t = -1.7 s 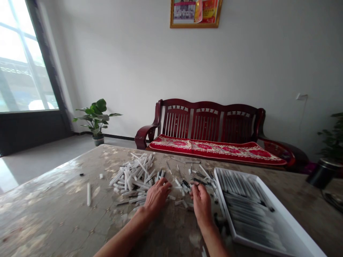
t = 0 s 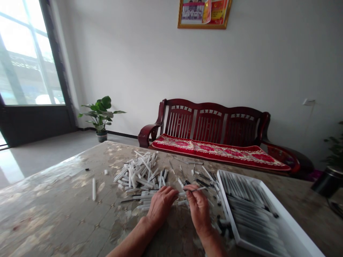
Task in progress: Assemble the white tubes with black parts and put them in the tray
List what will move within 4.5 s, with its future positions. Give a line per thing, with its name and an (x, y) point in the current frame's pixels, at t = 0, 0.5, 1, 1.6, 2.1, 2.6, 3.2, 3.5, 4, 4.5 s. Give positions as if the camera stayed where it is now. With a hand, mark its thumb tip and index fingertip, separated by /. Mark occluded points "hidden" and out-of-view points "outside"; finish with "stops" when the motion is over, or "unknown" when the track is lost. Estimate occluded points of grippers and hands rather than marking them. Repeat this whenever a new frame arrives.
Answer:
white pen tube: hidden (174, 194) (173, 186) (167, 185) (168, 186) (168, 185) (170, 187) (170, 187) (170, 189) (171, 190)
thin black pen refill: (193, 189) (185, 195) (189, 192) hidden hidden hidden hidden hidden hidden hidden
small black pen tip: hidden hidden hidden hidden (203, 196) (191, 191) (186, 191) (185, 192) (185, 192) hidden
left hand: (177, 196)/(178, 196) (180, 196)/(183, 195) (180, 184)/(182, 190) (170, 184)/(169, 185) (171, 183)/(170, 185) (172, 183)/(170, 186) (173, 183)/(171, 187) (174, 184)/(172, 187) (175, 186)/(172, 188) (176, 189)/(174, 190)
right hand: (188, 191)/(183, 189) (181, 194)/(180, 192) (184, 192)/(182, 188) (209, 194)/(203, 191) (206, 198)/(203, 197) (193, 193)/(190, 194) (185, 193)/(185, 193) (185, 194)/(185, 193) (186, 191)/(185, 195) (188, 191)/(186, 200)

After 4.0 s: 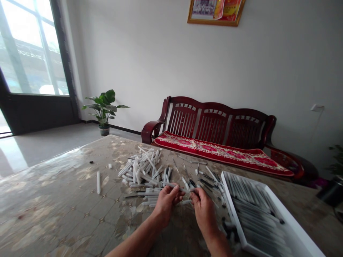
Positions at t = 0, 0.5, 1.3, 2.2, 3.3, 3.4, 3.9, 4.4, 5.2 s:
white pen tube: (176, 188) (177, 189) (177, 189) (178, 190) (176, 188) (174, 189) (182, 189) (185, 191) (185, 192)
clear pen cap with black clip: hidden hidden hidden hidden hidden hidden hidden (196, 199) (198, 187)
left hand: (181, 185)/(177, 187) (183, 188)/(179, 189) (182, 188)/(179, 189) (182, 189)/(179, 190) (177, 183)/(177, 189) (177, 183)/(177, 188) (181, 193)/(183, 191) (182, 195)/(185, 193) (182, 196)/(185, 195)
right hand: (192, 191)/(190, 194) (195, 190)/(191, 200) (192, 191)/(191, 200) (192, 191)/(190, 202) (186, 192)/(184, 206) (194, 190)/(191, 197) (207, 195)/(204, 192) (195, 201)/(193, 199) (198, 186)/(197, 186)

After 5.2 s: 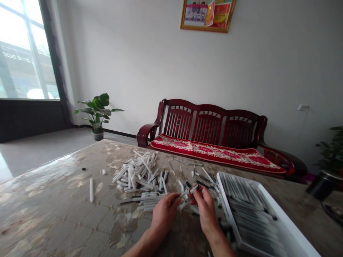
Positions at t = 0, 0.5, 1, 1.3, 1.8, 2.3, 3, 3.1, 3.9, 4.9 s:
white pen tube: (182, 195) (182, 195) (183, 194) (183, 196) (185, 199) (186, 199) (184, 197) (184, 195) (252, 204) hidden
clear pen cap with black clip: (194, 188) (191, 189) (192, 189) (189, 191) (190, 195) hidden hidden hidden hidden hidden
right hand: (194, 188)/(193, 188) (192, 194)/(188, 187) (194, 193)/(190, 187) (194, 194)/(186, 190) (191, 199)/(185, 193) (189, 197)/(187, 191) (189, 195)/(181, 192) (191, 193)/(184, 195) (255, 205)/(251, 206) (259, 201)/(256, 198)

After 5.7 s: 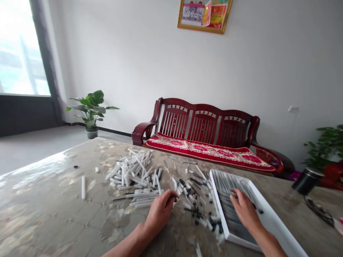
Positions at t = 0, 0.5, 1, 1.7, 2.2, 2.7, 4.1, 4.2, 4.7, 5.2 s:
white pen tube: (159, 187) (159, 187) (159, 187) (159, 187) (159, 170) (163, 183) (159, 182) (159, 182) (161, 182) (157, 183)
thin black pen refill: hidden hidden hidden hidden hidden hidden (176, 194) (176, 195) (177, 206) (176, 198)
left hand: (173, 198)/(177, 200) (161, 190)/(165, 185) (162, 195)/(164, 189) (160, 191)/(162, 194) (161, 181)/(161, 183) (175, 192)/(172, 192) (165, 182)/(163, 184) (164, 182)/(163, 184) (169, 183)/(167, 188) (166, 182)/(164, 186)
right hand: (232, 196)/(229, 192) (230, 213)/(227, 200) (187, 197)/(182, 190) (193, 190)/(191, 190) (198, 191)/(196, 188) (199, 194)/(194, 192) (185, 199)/(178, 195) (185, 199)/(177, 195) (185, 200)/(178, 195) (182, 208)/(180, 203)

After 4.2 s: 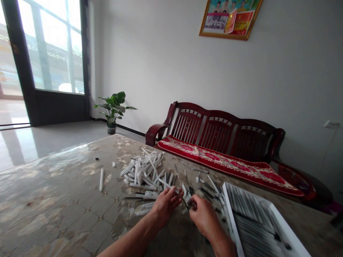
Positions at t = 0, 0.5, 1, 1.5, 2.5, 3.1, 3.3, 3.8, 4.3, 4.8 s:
white pen tube: (170, 187) (173, 188) (169, 187) (171, 187) (176, 195) stops
thin black pen refill: (186, 204) (187, 216) (186, 208) (187, 204) hidden hidden hidden hidden hidden hidden
small black pen tip: hidden hidden hidden hidden hidden hidden (199, 207) (200, 200) (190, 201) (189, 202)
left hand: (175, 187)/(174, 189) (181, 190)/(178, 194) (178, 188)/(174, 192) (179, 188)/(176, 192) (187, 198)/(184, 201) (182, 196)/(181, 197) (183, 196)/(182, 197) (183, 195)/(181, 197) (181, 194)/(179, 196) (184, 196)/(180, 197)
right hand: (195, 210)/(188, 204) (196, 211)/(188, 204) (192, 220)/(190, 213) (190, 214)/(188, 212) (197, 198)/(199, 200) (204, 208)/(200, 206) (203, 210)/(198, 207) (201, 202)/(198, 201) (189, 204)/(188, 203) (187, 203)/(186, 205)

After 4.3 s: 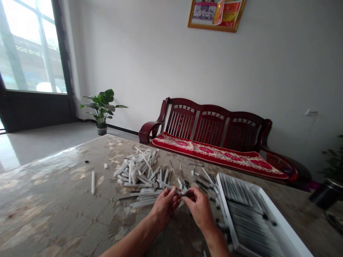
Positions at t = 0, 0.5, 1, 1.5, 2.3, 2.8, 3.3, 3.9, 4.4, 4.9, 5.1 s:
white pen tube: (170, 188) (171, 189) (169, 188) (169, 188) (168, 188) (169, 189) (170, 188) (171, 188) (165, 184) (172, 198) (176, 197)
left hand: (177, 188)/(175, 190) (180, 190)/(176, 191) (178, 190)/(175, 191) (180, 191)/(177, 193) (181, 192)/(177, 194) (181, 193)/(178, 195) (181, 193)/(179, 195) (182, 193)/(178, 193) (173, 185)/(174, 187) (180, 194)/(179, 188) (180, 196)/(182, 188)
right hand: (184, 197)/(184, 196) (182, 196)/(182, 198) (183, 194)/(181, 197) (182, 192)/(179, 201) (182, 192)/(181, 201) (184, 190)/(181, 204) (183, 189)/(181, 206) (183, 191)/(184, 205) (184, 187)/(182, 201) (200, 199)/(191, 193) (200, 200)/(193, 198)

